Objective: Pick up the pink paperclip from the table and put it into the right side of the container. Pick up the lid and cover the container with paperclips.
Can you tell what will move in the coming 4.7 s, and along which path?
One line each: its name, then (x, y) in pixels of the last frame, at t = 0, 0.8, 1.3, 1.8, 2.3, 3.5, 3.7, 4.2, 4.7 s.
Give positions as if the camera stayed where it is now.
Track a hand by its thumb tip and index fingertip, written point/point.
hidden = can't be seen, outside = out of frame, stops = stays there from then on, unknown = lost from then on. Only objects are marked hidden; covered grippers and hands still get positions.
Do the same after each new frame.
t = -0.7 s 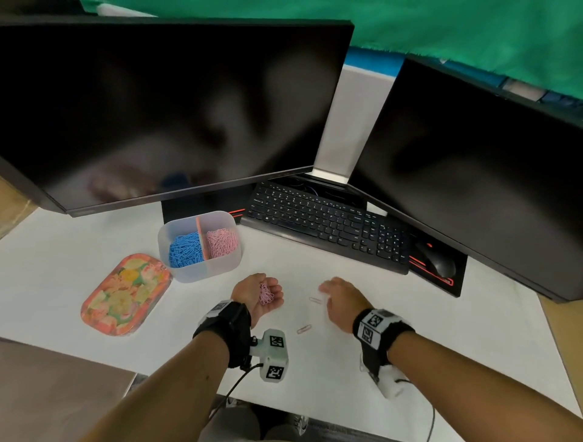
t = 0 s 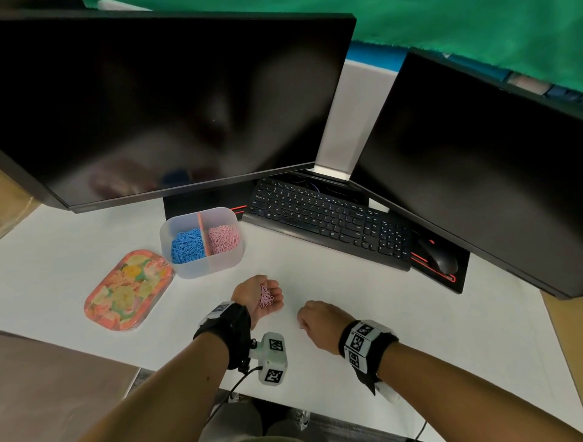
colorful patterned lid: (128, 290) (128, 290) (128, 290) (128, 290) (128, 290) (142, 276) (124, 262) (206, 229) (208, 228)
bunch of pink paperclips: (266, 295) (281, 298) (284, 303) (290, 304) (263, 270) hidden hidden hidden hidden
left hand: (264, 280)/(275, 288) (280, 284)/(293, 292) (284, 289)/(295, 299) (290, 288)/(302, 299) (260, 253)/(276, 257) (161, 309)/(125, 259) (147, 292)/(107, 248) (200, 266)/(213, 208) (203, 263)/(211, 204)
right hand: (311, 324)/(304, 325) (316, 289)/(308, 284) (361, 350)/(362, 347) (347, 324)/(334, 320) (289, 255)/(285, 248) (252, 239)/(248, 238) (252, 235)/(247, 232) (234, 226)/(232, 237) (234, 226)/(232, 227)

